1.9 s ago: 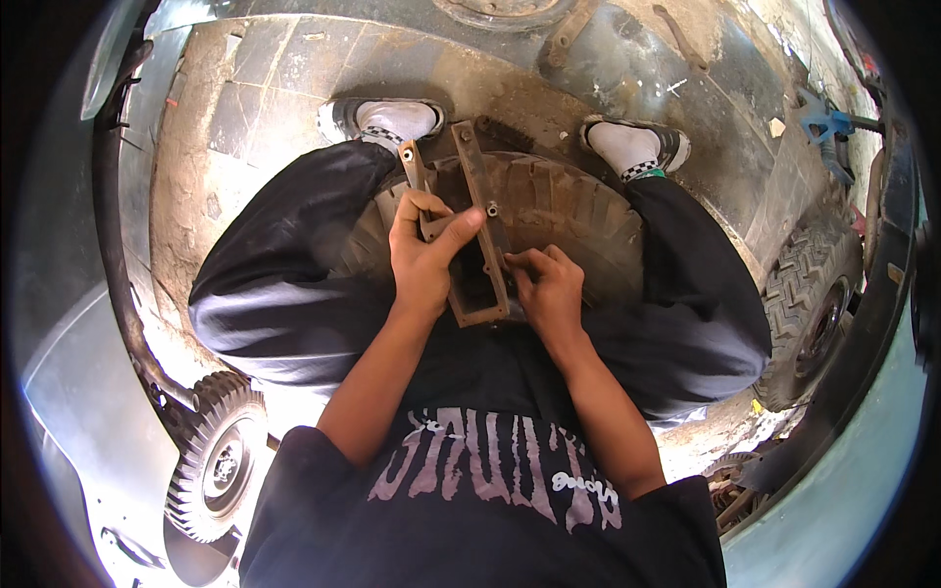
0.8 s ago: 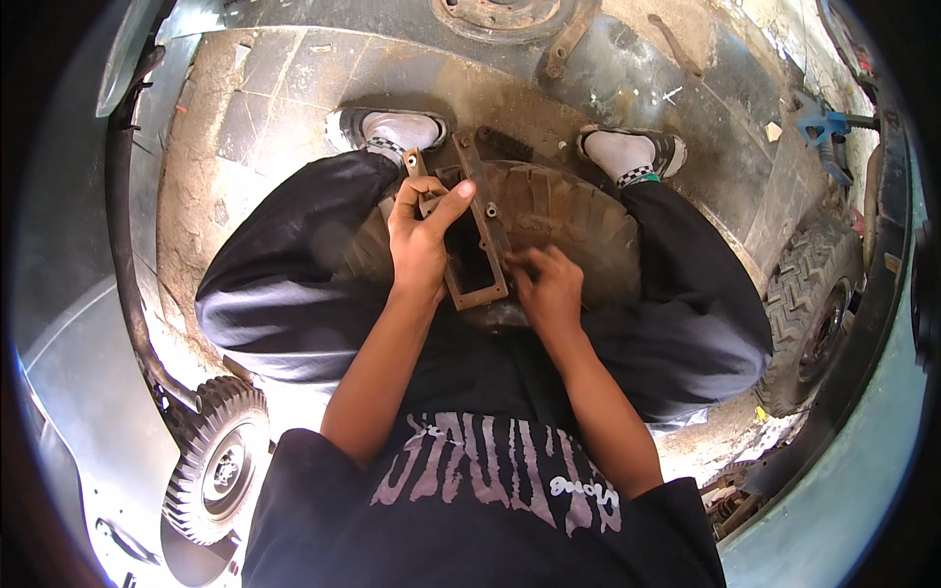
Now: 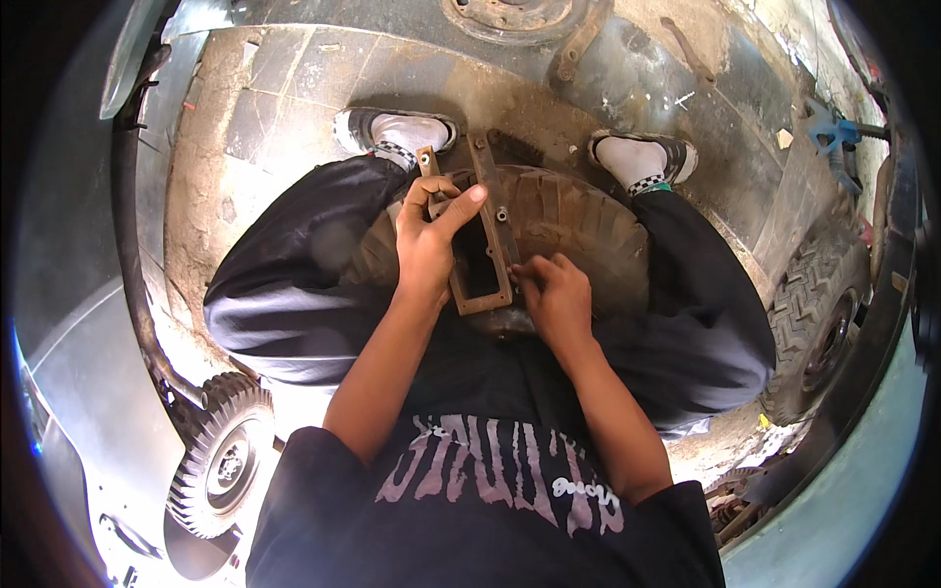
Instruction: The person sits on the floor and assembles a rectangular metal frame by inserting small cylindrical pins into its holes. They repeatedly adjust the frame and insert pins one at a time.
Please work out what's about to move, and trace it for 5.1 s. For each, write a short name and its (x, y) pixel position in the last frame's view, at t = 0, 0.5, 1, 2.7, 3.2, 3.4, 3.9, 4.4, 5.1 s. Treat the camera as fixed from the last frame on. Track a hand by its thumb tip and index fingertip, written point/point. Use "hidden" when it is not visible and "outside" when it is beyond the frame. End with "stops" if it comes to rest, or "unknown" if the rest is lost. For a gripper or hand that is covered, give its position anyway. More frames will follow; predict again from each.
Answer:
rectangular metal frame: (469, 232) (471, 229) (469, 227) (473, 224) (470, 222) (463, 222) (458, 214) (469, 217) (499, 229)
small metal pin: hidden hidden hidden hidden hidden (522, 229) (533, 231) (597, 227) hidden
left hand: (479, 188)/(457, 195) (487, 189)/(464, 194) (483, 180)/(460, 188) (479, 177)/(463, 184) (472, 174)/(462, 182) (452, 162)/(441, 178) (464, 190)/(407, 151) (506, 253)/(506, 193) (567, 206)/(528, 145)
right hand: (519, 265)/(522, 260) (525, 269)/(530, 266) (512, 224)/(514, 218) (524, 264)/(525, 255) (514, 223)/(517, 214) (531, 226)/(536, 213) (539, 237)/(545, 224) (590, 235)/(596, 222) (562, 217)/(567, 205)

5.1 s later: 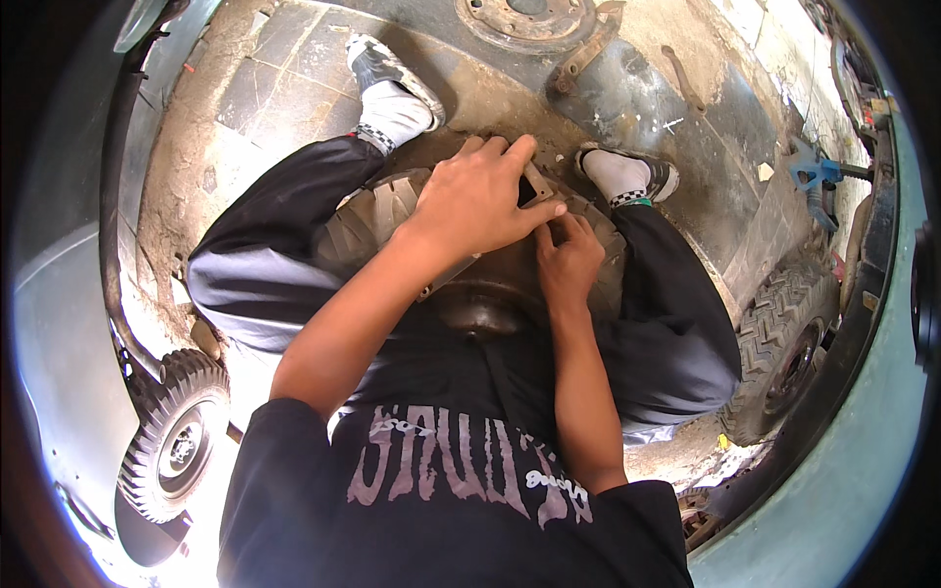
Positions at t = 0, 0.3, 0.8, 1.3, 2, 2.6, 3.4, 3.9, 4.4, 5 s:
rectangular metal frame: (485, 225) (484, 226) (485, 225) (488, 224) (491, 224) (488, 224) (483, 223) (484, 226) (487, 219) (476, 208)
left hand: (553, 210)/(523, 148) (553, 211)/(521, 154) (556, 209)/(520, 153) (557, 209)/(519, 140) (558, 204)/(515, 133) (555, 206)/(512, 130) (558, 207)/(512, 133) (555, 205)/(510, 136) (552, 202)/(509, 136) (517, 159)/(482, 125)
right hand: (544, 223)/(549, 213) (525, 234)/(525, 220) (524, 251)/(514, 231) (536, 253)/(513, 222) (534, 250)/(515, 220) (531, 250)/(513, 227) (525, 249)/(514, 225) (520, 258)/(503, 234) (522, 246)/(512, 231) (537, 204)/(542, 184)

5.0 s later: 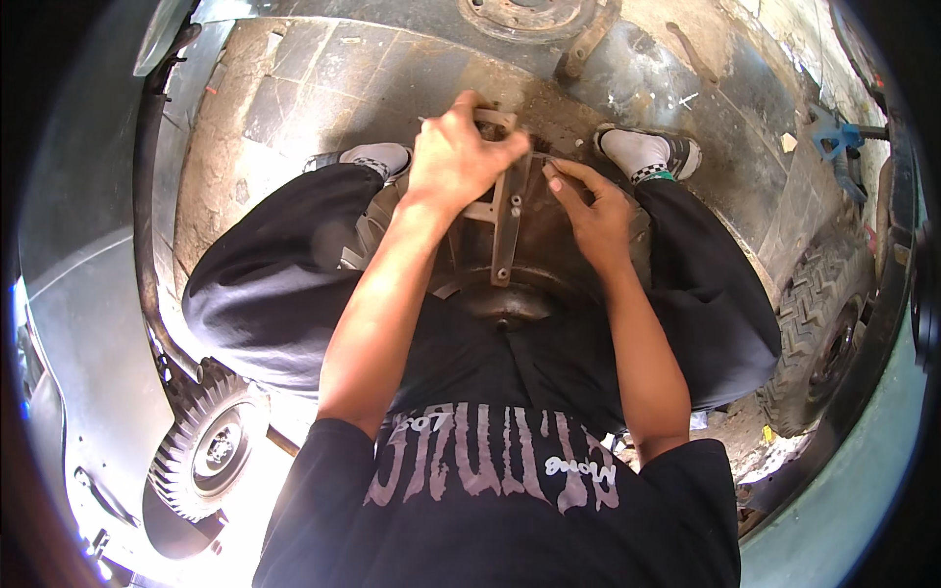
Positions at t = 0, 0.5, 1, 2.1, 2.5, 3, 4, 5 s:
small metal pin: (548, 169) (525, 211) hidden hidden (529, 231) (515, 255) hidden hidden
left hand: (526, 139)/(490, 111) (519, 126)/(482, 109) (518, 125)/(480, 111) (525, 119)/(486, 104) (523, 120)/(485, 103) (524, 119)/(484, 103) stops
right hand: (554, 184)/(558, 165) (534, 224)/(524, 200) (529, 240)/(519, 222) (548, 233)/(547, 220) (538, 240)/(540, 226) (520, 257)/(523, 249) (536, 270)/(526, 258) (513, 264)/(514, 253)

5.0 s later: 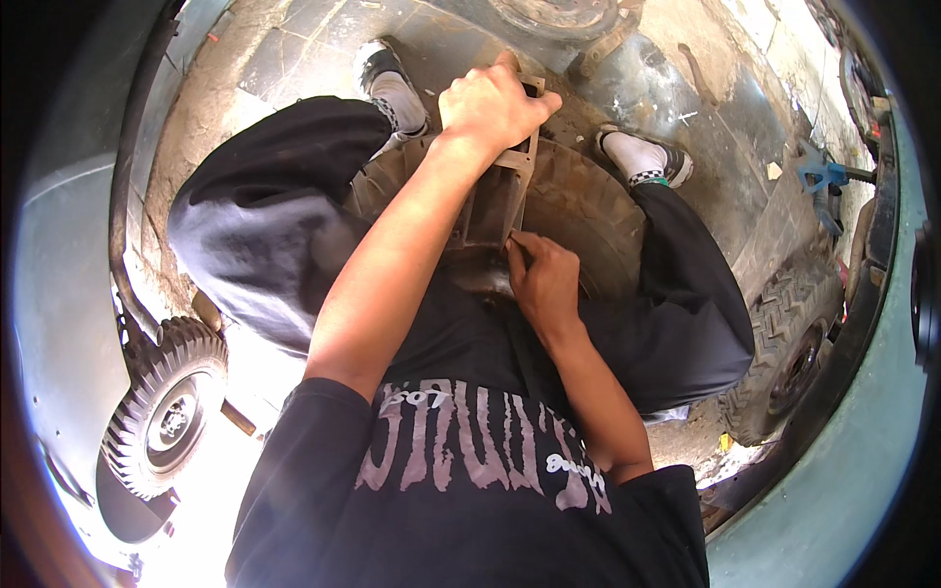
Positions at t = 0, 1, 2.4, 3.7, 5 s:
left hand: (552, 100)/(512, 77) (555, 98)/(509, 75) (549, 102)/(507, 81) (557, 120)/(509, 98) (555, 119)/(505, 86)
right hand: (511, 242)/(513, 232) (511, 260)/(510, 247) (514, 275)/(508, 253) (543, 174)/(539, 143) (554, 170)/(547, 151)

